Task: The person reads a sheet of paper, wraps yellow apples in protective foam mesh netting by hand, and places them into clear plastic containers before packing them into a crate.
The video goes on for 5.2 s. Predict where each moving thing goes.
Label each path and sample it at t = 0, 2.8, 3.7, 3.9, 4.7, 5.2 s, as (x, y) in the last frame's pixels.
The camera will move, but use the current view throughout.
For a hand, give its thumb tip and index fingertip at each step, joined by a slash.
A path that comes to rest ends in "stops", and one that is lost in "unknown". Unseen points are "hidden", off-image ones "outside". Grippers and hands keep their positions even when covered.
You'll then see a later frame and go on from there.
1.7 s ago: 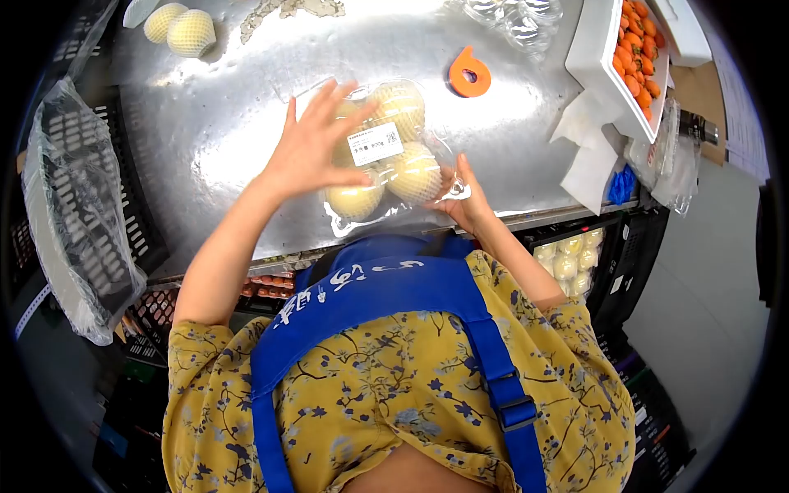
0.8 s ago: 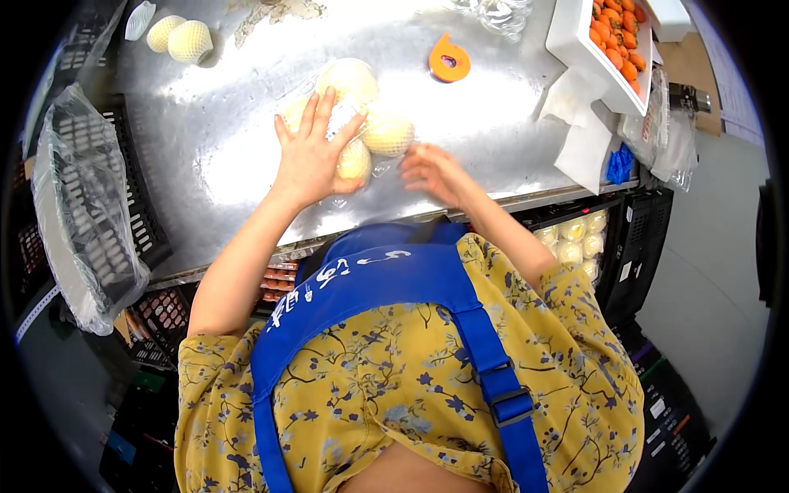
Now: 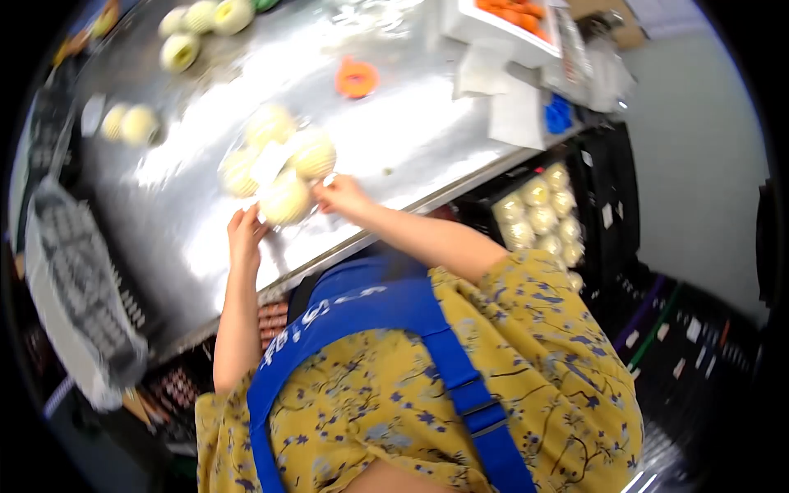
clear labelled pack of four apples: (279, 164) (344, 168) stops
black folding crate: (609, 203) hidden (602, 179) (604, 183) (616, 210) (624, 232)
small white paper slip: hidden (587, 132) hidden hidden hidden (314, 226)

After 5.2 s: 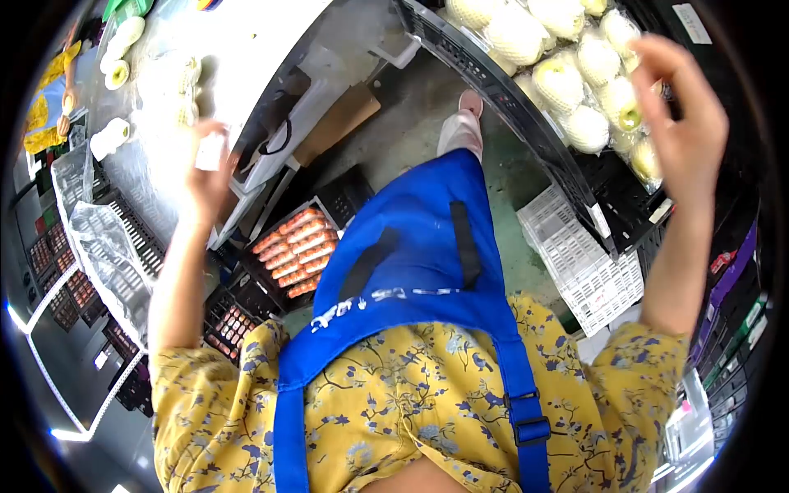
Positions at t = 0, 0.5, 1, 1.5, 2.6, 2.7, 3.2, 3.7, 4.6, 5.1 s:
small white paper slip: (211, 150) (337, 85) hidden hidden hidden hidden hidden hidden hidden hidden
long white wrapping strip: hidden hidden (335, 81) (461, 166) (719, 79) (713, 73) hidden hidden (748, 148) hidden
left hand: (219, 136)/(219, 125) (341, 60)/(328, 56) (330, 76)/(333, 80) (478, 249)/(483, 213) unknown
right hand: (635, 78)/(632, 46) (460, 207)/(461, 197) (445, 197)/(445, 186) (523, 133)/(515, 110) unknown

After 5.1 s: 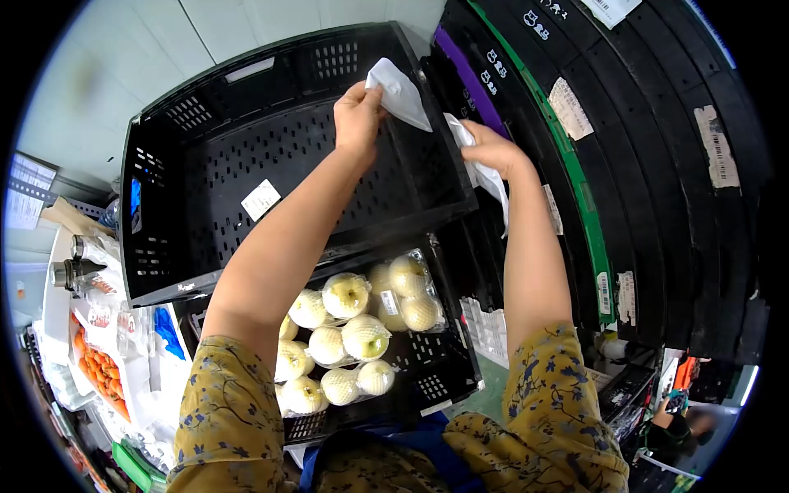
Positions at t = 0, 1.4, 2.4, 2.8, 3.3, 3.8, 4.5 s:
clear labelled pack of four apples: outside outside outside outside outside outside (243, 490)
long white wrapping strip: (434, 123) (436, 103) (440, 102) (456, 68) (512, 147) stops
left hand: (384, 85)/(390, 84) (443, 112)/(447, 95) (433, 118)/(431, 106) (464, 87)/(471, 90) (431, 350)/(439, 329) outside outside
right hand: (456, 152)/(445, 125) (454, 103)/(454, 86) (469, 99)/(468, 96) (453, 103)/(450, 90) (415, 136)/(416, 113) (395, 176)/(401, 159) outside/(251, 492)

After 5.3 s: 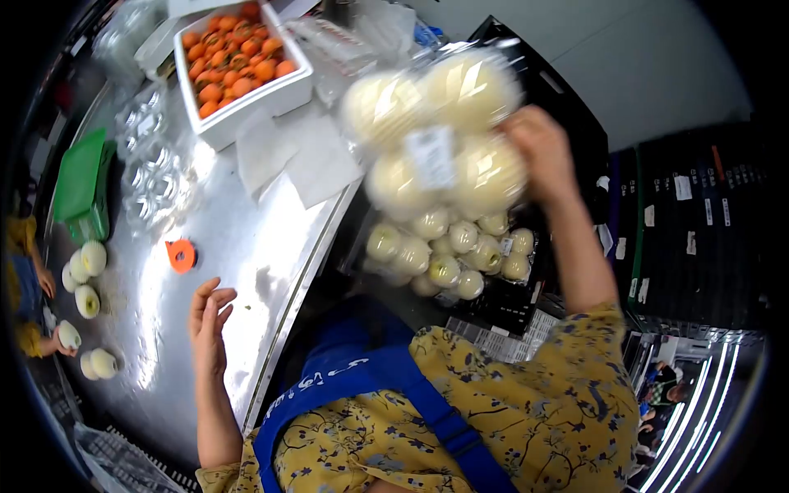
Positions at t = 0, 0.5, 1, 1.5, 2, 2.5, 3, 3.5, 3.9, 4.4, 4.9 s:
clear labelled pack of four apples: (434, 138) (516, 78) (489, 88) (488, 78) hidden hidden hidden hidden hidden hidden hidden
empty clear clamshell container: (150, 160) (150, 160) (150, 160) (150, 160) (150, 160) (138, 163) (131, 172) (132, 152) (155, 329) (189, 337) (182, 331)
left hand: (210, 297)/(216, 280) (221, 291)/(220, 287) (241, 294)/(238, 297) (217, 357)/(216, 353) (179, 412)/(181, 404) (181, 416)/(181, 410) (168, 401)/(169, 395) (157, 401)/(158, 394) (127, 379)/(128, 364) (168, 351)/(150, 336) (149, 366)/(135, 359)
right hand: (508, 130)/(499, 129) (534, 67)/(534, 70) (507, 96)/(499, 98) (503, 14)/(508, 5) (167, 233)/(156, 223) (166, 214)/(169, 204) (139, 199)/(135, 191) (115, 128)/(120, 131) (213, 371)/(211, 371) (240, 375)/(232, 371) (204, 359)/(194, 353)

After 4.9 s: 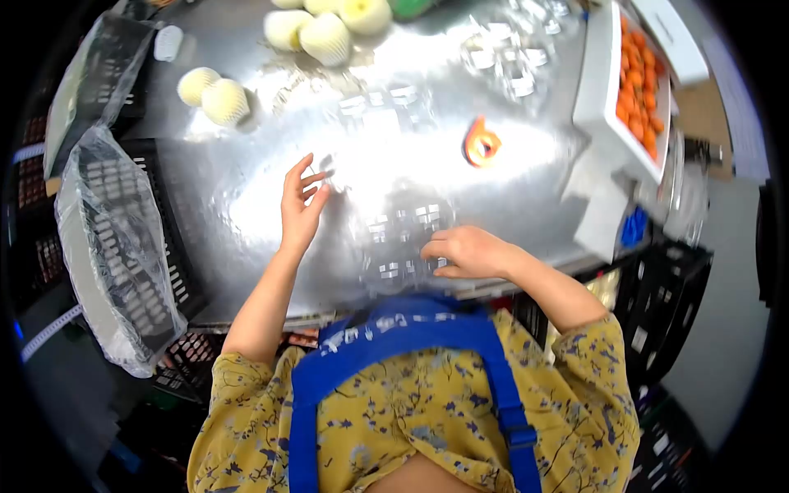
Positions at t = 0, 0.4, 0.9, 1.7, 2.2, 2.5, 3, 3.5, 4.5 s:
yellow apple in foam net: (325, 38) (324, 38) (321, 31) (312, 230) (290, 283) stops
yellow apple: (366, 11) (363, 13) (369, 12) (399, 208) (362, 237) (353, 251) (336, 282) (387, 249) (352, 243)
white foam net sleeve: (366, 15) (362, 16) (366, 14) (392, 211) (358, 228) (375, 242) (392, 269) (329, 251) (306, 256)
left hand: (327, 187)/(310, 158) (331, 47)/(291, 34) (338, 42)/(298, 21) (316, 251)/(296, 212) (344, 277)/(320, 224) (365, 282)/(324, 236) (269, 294)/(344, 259) (323, 261)/(345, 241) (334, 291)/(339, 243)
right hand: (441, 269)/(432, 251) (369, 30)/outside (364, 27)/outside (395, 251)/(389, 174) (361, 267)/(357, 220) (378, 250)/(369, 243) (378, 255)/(373, 257) (397, 314)/(375, 235) (364, 280)/(368, 239)

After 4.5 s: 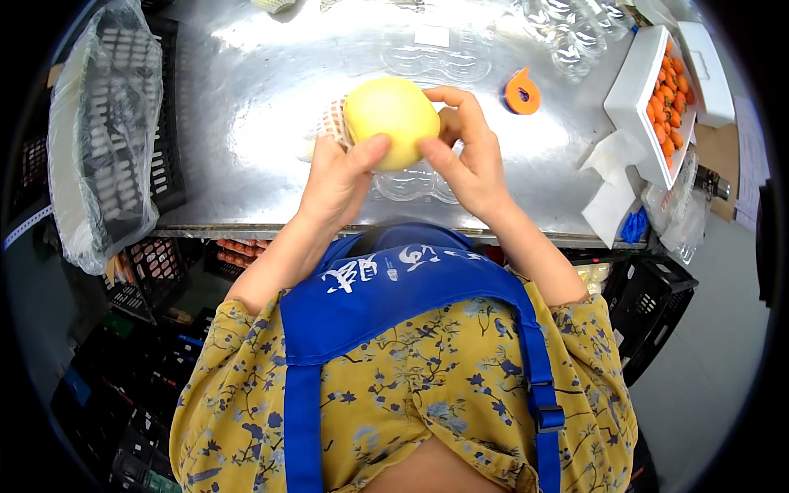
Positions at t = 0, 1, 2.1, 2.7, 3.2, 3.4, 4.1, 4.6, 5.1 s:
yellow apple: (391, 123) (388, 135) (420, 128) (383, 110) (328, 129) (298, 155) (324, 137) (334, 148) (313, 157)
white foam net sleeve: (335, 123) (402, 181) (367, 109) (326, 117) (381, 157) (354, 172) (349, 166) (353, 162) (333, 162)
left hand: (387, 134)/(392, 102) (318, 108)/(399, 103) (420, 170)/(405, 94) (368, 120)/(373, 87) (258, 117)/(349, 85) (232, 156)/(318, 109) (276, 122)/(325, 111) (280, 131)/(326, 123) (277, 143)/(309, 132)
right hand: (418, 140)/(428, 104) (393, 183)/(404, 84) (448, 79)/(402, 112) (392, 149)/(402, 67) (413, 81)/(377, 94) (370, 126)/(344, 141) (367, 119)/(361, 119) (361, 114)/(362, 111) (343, 120)/(339, 121)

